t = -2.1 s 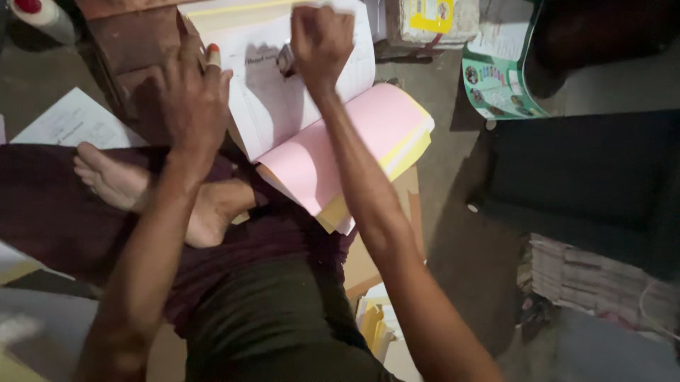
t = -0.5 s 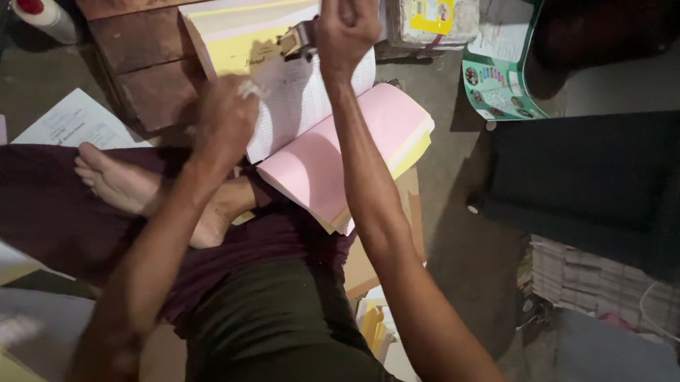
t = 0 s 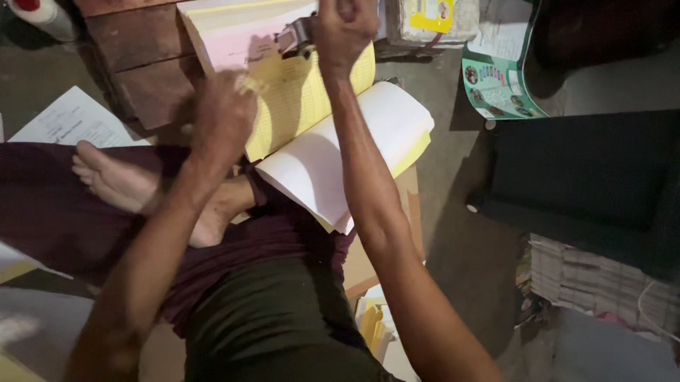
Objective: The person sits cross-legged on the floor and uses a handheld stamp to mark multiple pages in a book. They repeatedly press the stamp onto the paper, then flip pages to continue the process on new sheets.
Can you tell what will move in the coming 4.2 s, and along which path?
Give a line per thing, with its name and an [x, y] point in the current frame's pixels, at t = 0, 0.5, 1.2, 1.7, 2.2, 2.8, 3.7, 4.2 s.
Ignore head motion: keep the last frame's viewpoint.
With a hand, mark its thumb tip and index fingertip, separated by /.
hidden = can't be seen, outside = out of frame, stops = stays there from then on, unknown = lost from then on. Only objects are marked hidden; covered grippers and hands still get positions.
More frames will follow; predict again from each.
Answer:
metal handheld numbering stamp: [300, 36] [304, 35] [291, 64] [321, 76] [319, 34] [291, 62] [284, 61] [311, 69]
left hand: [253, 91]/[245, 73] [255, 97]/[253, 99] [274, 127]/[275, 126] [263, 152]/[263, 147] [290, 148]/[295, 150] [289, 154]/[288, 146] [285, 147]/[281, 141] [280, 146]/[276, 141]
right hand: outside outside [294, 29]/[299, 29] [338, 48]/[339, 37] [348, 11]/outside [295, 26]/[295, 20] [288, 24]/[286, 11] [324, 32]/[323, 24]

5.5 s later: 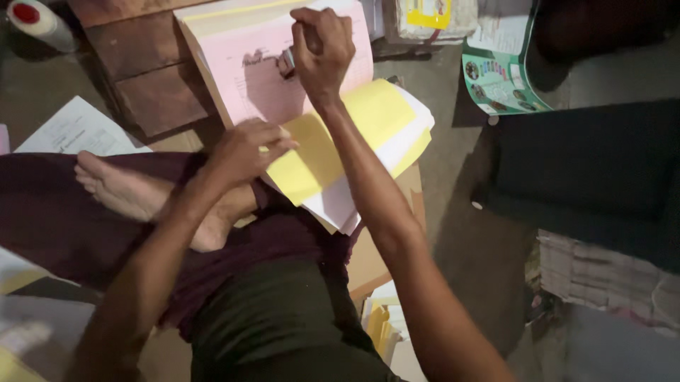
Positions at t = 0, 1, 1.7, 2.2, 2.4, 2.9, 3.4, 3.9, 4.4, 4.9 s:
metal handheld numbering stamp: [291, 59] [289, 36] [291, 50] [286, 58] [283, 64] [282, 65] [282, 61] [282, 59] stops
left hand: [290, 145]/[283, 139] [238, 81]/[238, 77] [278, 138]/[272, 133] [272, 139]/[276, 133] [222, 88]/[206, 73] [228, 87]/[211, 64] [231, 88]/[214, 67] [229, 85]/[212, 62] [231, 83]/[216, 56] [234, 78]/[220, 52]
right hand: [300, 21]/[300, 15] outside/[321, 8] [299, 12]/[305, 12] [293, 19]/[296, 25] [281, 21]/[284, 22] [283, 27]/[287, 26] [284, 26]/[288, 25] [283, 16]/[289, 19] [288, 19]/[291, 18] [293, 23]/[295, 22]

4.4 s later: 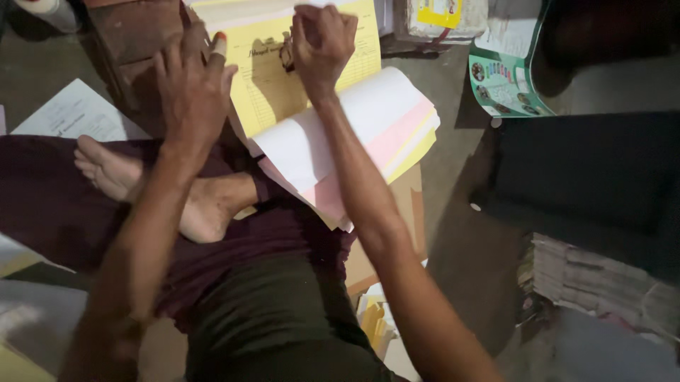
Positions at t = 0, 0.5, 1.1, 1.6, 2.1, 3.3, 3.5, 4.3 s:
left hand: [237, 79]/[223, 52] [241, 73]/[228, 47] [241, 72]/[236, 64] [242, 73]/[239, 69] [249, 68]/[239, 58] [281, 128]/[280, 118] [241, 77]/[226, 53] [281, 137]/[271, 132]
right hand: [296, 17]/[300, 16] [301, 21]/[303, 20] outside outside/[315, 3] outside/[326, 2] [302, 7]/[308, 9] [298, 20]/[301, 21] [303, 4]/[312, 2]

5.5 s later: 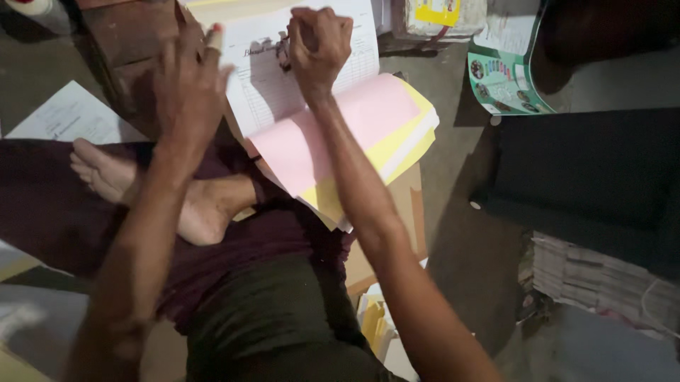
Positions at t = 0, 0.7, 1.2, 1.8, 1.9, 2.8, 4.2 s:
metal handheld numbering stamp: [289, 50] [308, 24] [304, 29] [297, 44] [311, 34] [449, 27] [321, 29]
left hand: [235, 78]/[219, 55] [265, 91]/[263, 83] [255, 81]/[253, 69] [269, 101]/[267, 91] [271, 103]/[267, 93] [260, 100]/[261, 99] [278, 124]/[275, 135]
right hand: [294, 20]/[297, 20] outside outside outside outside/[342, 1] [538, 40]/[543, 54] outside/[356, 9]

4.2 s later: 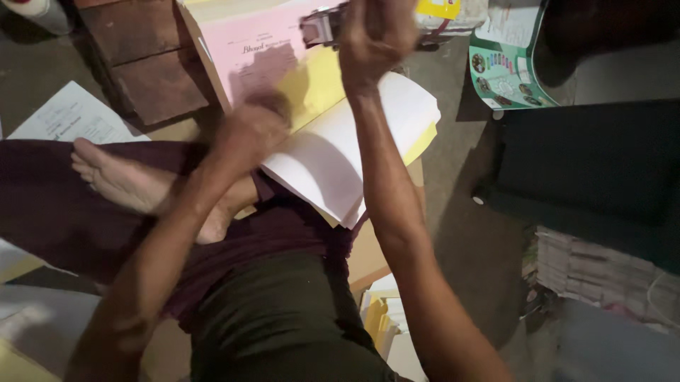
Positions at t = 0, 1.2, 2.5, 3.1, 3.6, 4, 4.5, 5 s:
metal handheld numbering stamp: [325, 25] outside outside stops
stack of white, yellow and pink forms: [324, 119] [324, 119] [321, 109] [322, 114] [323, 114] [340, 160] [336, 184] [336, 184]
loose white and pink form sheets: hidden hidden hidden [295, 59] [303, 56] [332, 98] [347, 110] [362, 109]
left hand: [282, 122]/[279, 133] [274, 105]/[270, 93] [232, 67]/[219, 52] [225, 56]/[187, 14] [243, 80]/[209, 31] [281, 146]/[283, 131] [285, 162]/[248, 101] [293, 152]/[254, 98]
right hand: outside/[360, 5] outside [333, 126]/[328, 113] [344, 120]/[341, 105] [335, 120]/[330, 105] [349, 121]/[361, 81] [365, 97]/[355, 91] [399, 85]/[402, 72]

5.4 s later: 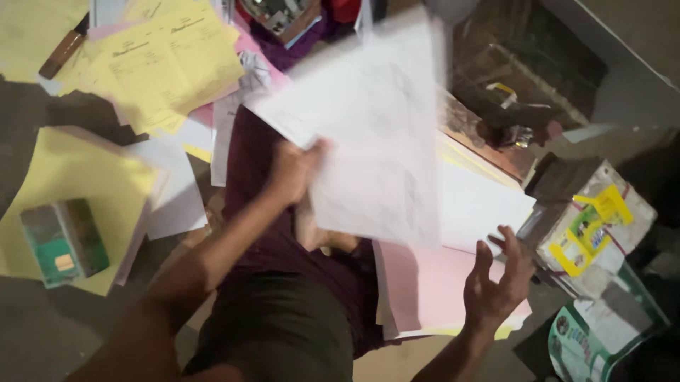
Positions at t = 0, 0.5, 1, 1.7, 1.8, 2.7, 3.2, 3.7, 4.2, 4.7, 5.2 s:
stack of white, yellow and pink forms: [436, 286] [436, 286] [436, 286] [494, 239] [484, 221] [465, 187] [475, 175] [484, 188] [523, 173] [515, 175] [501, 173]
loose white and pink form sheets: [367, 138] [66, 30] [137, 19] hidden hidden hidden hidden hidden hidden hidden hidden
left hand: [320, 143]/[320, 154] [76, 52]/[98, 42] [256, 114]/[241, 105] [419, 219]/[429, 199] [412, 196]/[423, 182] [400, 195]/[374, 158] [421, 170]/[395, 154] [422, 155]/[401, 129] [440, 149]/[439, 139] [432, 158]/[441, 111] [425, 159]/[437, 108]
right hand: [483, 240]/[502, 230] [469, 246]/[480, 234] [486, 272]/[507, 267] [527, 266]/[540, 263] [532, 254]/[538, 244] [524, 206]/[532, 190] [521, 181]/[522, 180] [535, 216]/[552, 210] [559, 235]/[567, 228] [544, 215]/[603, 196] [541, 236]/[598, 196]

